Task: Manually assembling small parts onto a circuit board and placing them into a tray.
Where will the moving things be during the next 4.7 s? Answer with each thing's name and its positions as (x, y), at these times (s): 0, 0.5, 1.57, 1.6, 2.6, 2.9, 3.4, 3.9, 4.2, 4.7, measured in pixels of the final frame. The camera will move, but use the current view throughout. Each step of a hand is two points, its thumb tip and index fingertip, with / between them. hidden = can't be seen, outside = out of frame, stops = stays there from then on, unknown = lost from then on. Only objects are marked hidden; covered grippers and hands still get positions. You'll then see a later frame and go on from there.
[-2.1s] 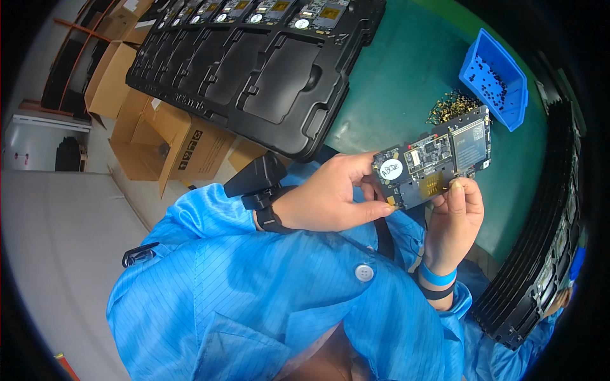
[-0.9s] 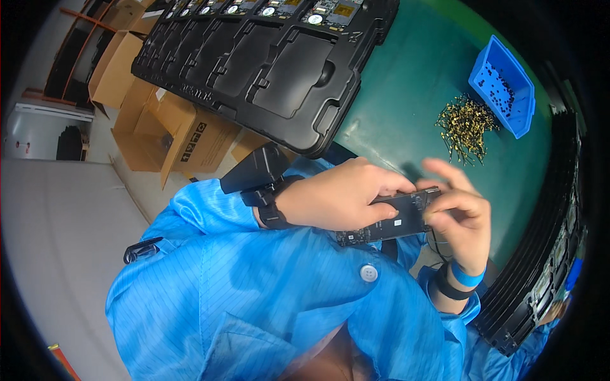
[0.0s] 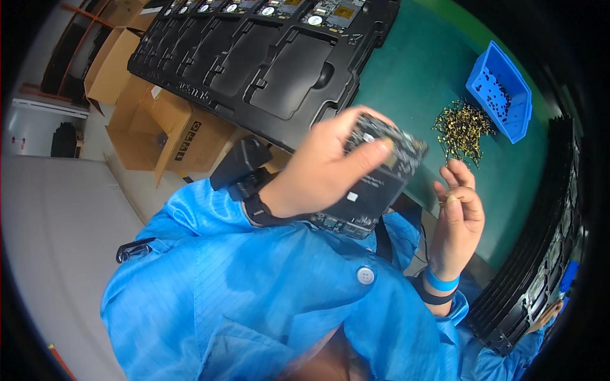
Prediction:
black circuit board: (372, 181) (389, 216) (387, 219) (387, 219) (387, 220) (388, 220) (389, 220) stops
short wire with gold connectors: (446, 200) (430, 173) (415, 172) (415, 172) (415, 172) (416, 175) (417, 180) (417, 184) stops
left hand: (383, 150)/(393, 132) (412, 200)/(410, 192) (409, 200)/(411, 188) (409, 200)/(411, 188) (408, 195)/(394, 186) (407, 195)/(403, 183) (407, 197)/(402, 185) stops
right hand: (447, 199)/(444, 196) (430, 178)/(431, 176) (414, 181)/(418, 176) (413, 181)/(418, 176) (411, 179)/(419, 174) (412, 182)/(421, 175) (417, 187)/(424, 178) (421, 191)/(429, 183) stops

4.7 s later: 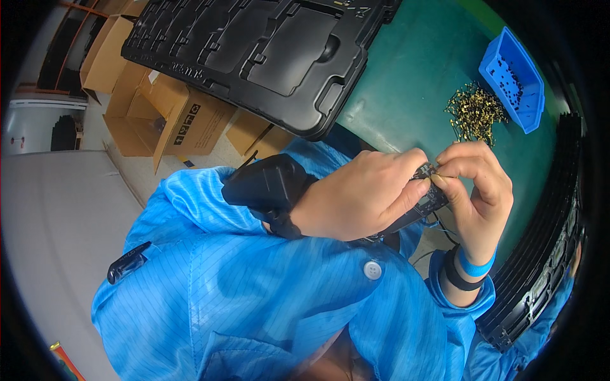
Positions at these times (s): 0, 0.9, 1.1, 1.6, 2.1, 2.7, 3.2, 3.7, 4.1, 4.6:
short wire with gold connectors: (433, 172) (432, 177) (431, 177) (429, 181) (429, 182) (429, 184) (428, 190) hidden hidden hidden
right hand: (437, 178)/(444, 172) (437, 182)/(444, 176) (436, 183)/(443, 177) (434, 188)/(442, 180) (431, 189)/(441, 181) (432, 191)/(442, 183) (431, 196)/(441, 189) (436, 186)/(440, 181) (437, 186)/(442, 181) (438, 176)/(439, 168)

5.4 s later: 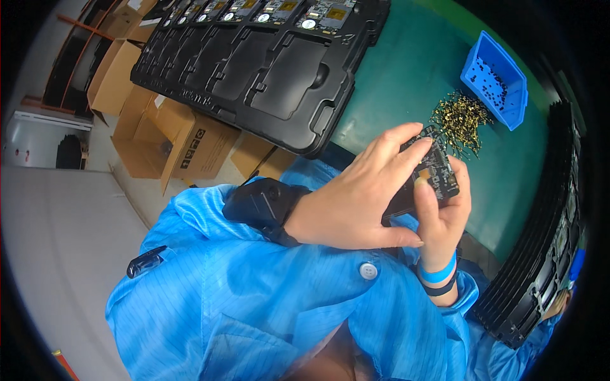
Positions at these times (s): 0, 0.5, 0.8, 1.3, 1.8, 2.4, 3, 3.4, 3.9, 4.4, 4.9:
black circuit board: (412, 183) (398, 186) (383, 184) (374, 191) (346, 204) (347, 208) (346, 211) (347, 212) (348, 217) stops
short wire with gold connectors: hidden hidden hidden (427, 177) (414, 209) (410, 220) (410, 223) (408, 226) (405, 223) stops
left hand: (415, 240)/(428, 141) (398, 216)/(430, 138) (389, 179)/(420, 155) (398, 193)/(399, 166) (385, 213)/(383, 194) (387, 218)/(382, 200) (383, 222)/(383, 202) (384, 224)/(381, 205) stops
right hand: (415, 185)/(429, 155) (405, 210)/(433, 154) (446, 174)/(464, 141) (412, 188)/(415, 173) (416, 204)/(407, 201) (416, 217)/(410, 215) (413, 222)/(411, 220) (408, 227)/(408, 225) (405, 223)/(413, 221) stops

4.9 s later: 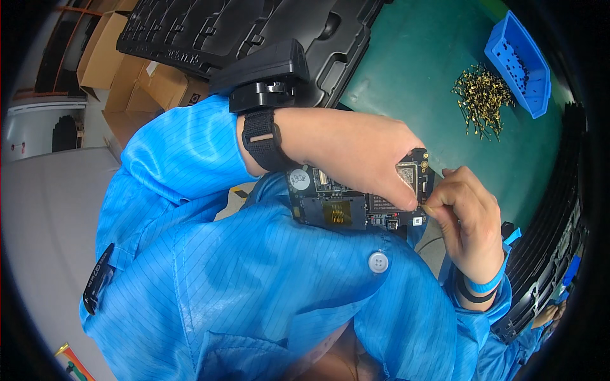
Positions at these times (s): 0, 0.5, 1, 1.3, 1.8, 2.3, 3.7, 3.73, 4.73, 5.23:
short wire with gold connectors: (423, 207) (423, 206) (424, 203) (427, 201) (423, 196) (425, 195) (404, 191) (403, 190) (419, 193) (427, 195)
left hand: (400, 208)/(397, 186) (402, 203)/(397, 185) (409, 205)/(399, 185) (406, 202)/(395, 182) (406, 201)/(397, 185) (408, 202)/(399, 181) (390, 197)/(378, 175) (390, 197)/(378, 175) (398, 199)/(389, 171) (404, 201)/(399, 178)
right hand: (429, 208)/(435, 203) (429, 208)/(435, 203) (429, 205)/(436, 197) (428, 208)/(435, 200) (425, 202)/(426, 203) (428, 203)/(426, 203) (412, 196)/(410, 193) (411, 196)/(410, 194) (412, 202)/(418, 186) (431, 205)/(435, 189)

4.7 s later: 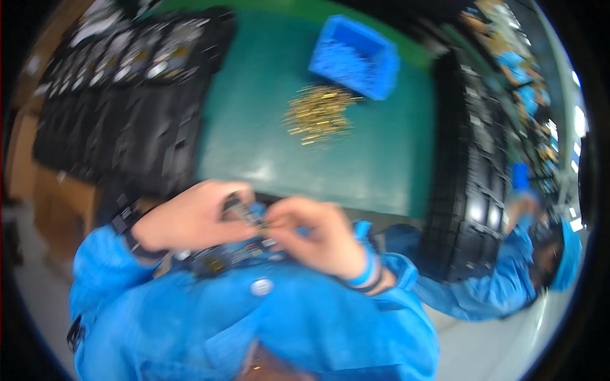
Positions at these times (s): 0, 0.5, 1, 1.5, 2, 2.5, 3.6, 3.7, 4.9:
left hand: (257, 236)/(243, 218) (263, 235)/(256, 219) (264, 235)/(255, 223) stops
right hand: (272, 233)/(272, 219) (288, 229)/(285, 215) (282, 231)/(285, 222) (280, 232)/(283, 223) (277, 233)/(282, 225) (279, 234)/(284, 228) stops

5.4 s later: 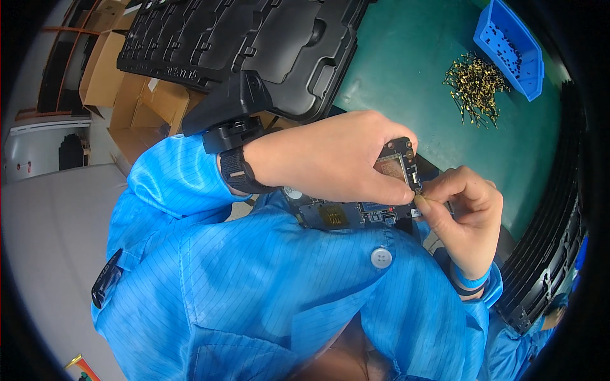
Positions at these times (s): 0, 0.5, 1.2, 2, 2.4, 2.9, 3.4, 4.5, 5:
right hand: (421, 202)/(429, 204) (422, 203)/(430, 205) (419, 203)/(425, 207) (421, 199)/(429, 196) (427, 199)/(434, 195) (424, 200)/(430, 194) (432, 195)/(441, 182) (428, 198)/(433, 195) (433, 197)/(439, 194)

